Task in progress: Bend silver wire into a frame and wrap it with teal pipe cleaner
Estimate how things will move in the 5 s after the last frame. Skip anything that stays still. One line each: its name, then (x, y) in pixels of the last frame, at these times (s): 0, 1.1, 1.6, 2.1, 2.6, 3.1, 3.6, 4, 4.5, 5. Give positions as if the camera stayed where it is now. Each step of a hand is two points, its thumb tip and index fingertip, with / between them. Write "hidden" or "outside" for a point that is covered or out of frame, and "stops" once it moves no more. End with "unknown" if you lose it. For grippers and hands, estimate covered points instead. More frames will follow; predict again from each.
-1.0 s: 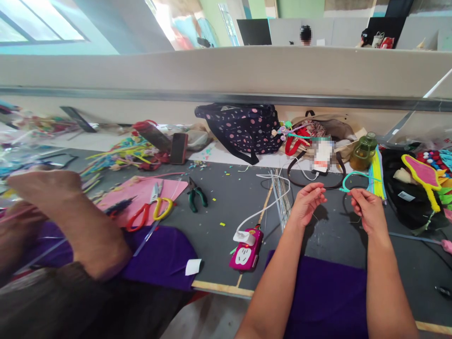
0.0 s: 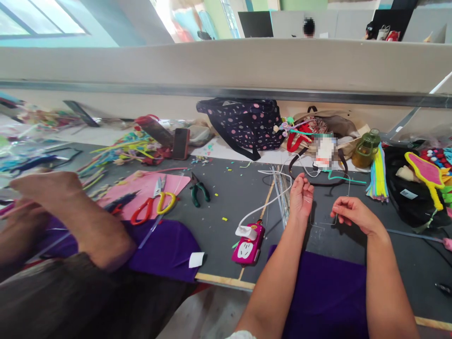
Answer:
bent silver wire frame: (331, 217) (329, 210) (328, 209) (325, 203) (335, 192) stops
long teal pipe cleaner: (344, 179) (345, 176) (343, 179) (351, 167) (364, 157) (364, 157) (362, 159) (362, 159) (359, 153) (349, 151)
left hand: (303, 175)/(303, 175) (301, 175)/(301, 174) (301, 175)/(300, 174) (308, 176)/(315, 177) (334, 195)/(332, 194) (335, 195)/(332, 192) (330, 191)/(327, 188) (332, 191)/(330, 189) (336, 193)/(334, 194) (336, 193)/(334, 195)
right hand: (332, 208)/(334, 212) (321, 218)/(325, 222) (320, 227)/(321, 226) (329, 210)/(331, 211) (335, 198)/(336, 199) (334, 198)/(334, 200) (340, 192)/(338, 193) (335, 194)/(335, 197) stops

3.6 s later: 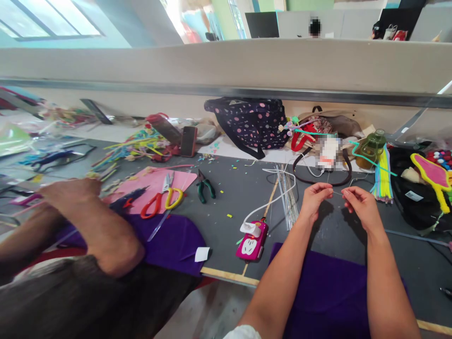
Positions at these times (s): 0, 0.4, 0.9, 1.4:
long teal pipe cleaner: (367, 159) (367, 159) (364, 154) (354, 151)
left hand: (334, 190)/(331, 187) (336, 191)/(334, 188) (340, 193)/(338, 194) (340, 193)/(338, 194)

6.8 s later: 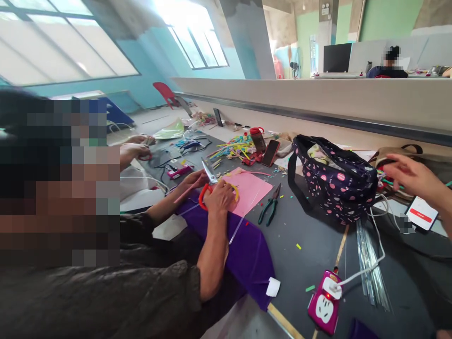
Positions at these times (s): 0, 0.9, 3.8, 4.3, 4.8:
navy patterned bag: (333, 181) hidden (338, 154) stops
white charging cable: (381, 250) (381, 250) (377, 238) (374, 236) (373, 235)

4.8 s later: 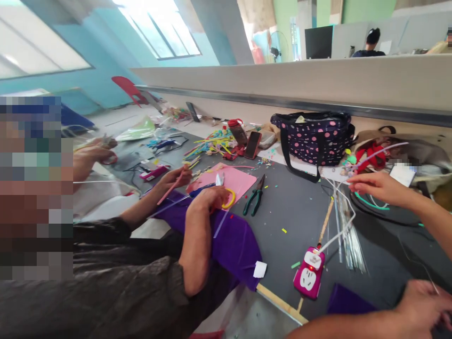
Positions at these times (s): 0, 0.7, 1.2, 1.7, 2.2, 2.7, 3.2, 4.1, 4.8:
bent silver wire frame: (420, 268) (450, 270) (449, 269) outside outside (431, 290) (430, 304) (424, 294) (444, 265)
red and yellow scissors: (221, 190) (221, 190) (221, 190) (221, 190) (221, 190) (221, 190) (221, 190) (341, 337) outside
left hand: outside outside/(444, 277) outside/(443, 275) outside/(438, 275) outside/(448, 279) outside/(434, 303) outside/(433, 324) (447, 332)/(429, 317) outside/(440, 274)
right hand: (354, 187)/(345, 183) outside outside/(451, 275) outside outside outside (272, 328)/(270, 304) outside outside

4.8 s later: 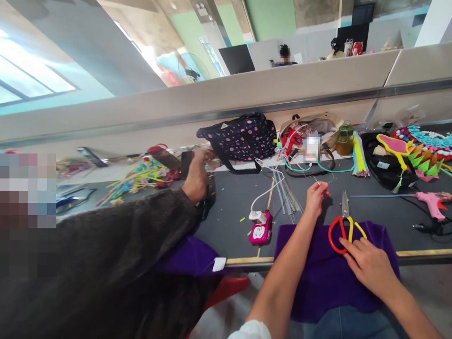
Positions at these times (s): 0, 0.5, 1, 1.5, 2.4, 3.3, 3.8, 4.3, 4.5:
bent silver wire frame: (323, 181) (329, 185) (330, 191) (324, 187) (323, 188) (323, 188) (322, 187) (324, 188) (325, 189)
red and yellow scissors: (346, 226) (348, 227) (359, 204) (346, 195) (341, 184) (340, 186) (334, 202) (338, 204) (338, 204)
left hand: (328, 185)/(326, 187) (328, 189)/(328, 193) (327, 195)/(326, 198) (324, 192)/(322, 196) (322, 193)/(320, 197) (323, 194)/(321, 197) (320, 191)/(319, 195) (325, 194)/(324, 197) (326, 198)/(324, 201)
right hand: (350, 251)/(341, 237) (347, 232)/(353, 215) (349, 211)/(347, 193) (343, 184)/(333, 188) (336, 173)/(328, 176) (334, 176)/(332, 180) (331, 200)/(330, 196) (364, 153)/(364, 151) (353, 157)/(351, 156)

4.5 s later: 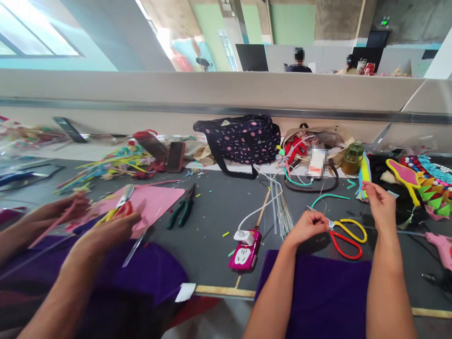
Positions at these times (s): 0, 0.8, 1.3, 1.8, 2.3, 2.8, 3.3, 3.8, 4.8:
bent silver wire frame: (331, 217) (319, 219) (318, 226) (321, 234) (313, 227) (303, 221) (303, 226) (311, 233) (311, 236)
short teal pipe cleaner piece: (364, 186) (361, 192) (356, 187) (351, 199) (331, 200) (325, 200) (329, 200) stops
left hand: (331, 228)/(327, 230) (318, 204)/(316, 207) (315, 202)/(312, 205) (299, 194)/(311, 202) (328, 197)/(327, 197) (323, 197)/(321, 197) (325, 200)/(323, 200) (328, 202)/(328, 201) (329, 203)/(330, 204)
right hand: (367, 186)/(363, 183) (363, 191)/(364, 198) (358, 190)/(358, 189) (349, 201)/(348, 201) (333, 200)/(332, 201) (327, 205)/(326, 199) (327, 203)/(329, 204) (331, 200)/(332, 203) (330, 200)/(333, 206)

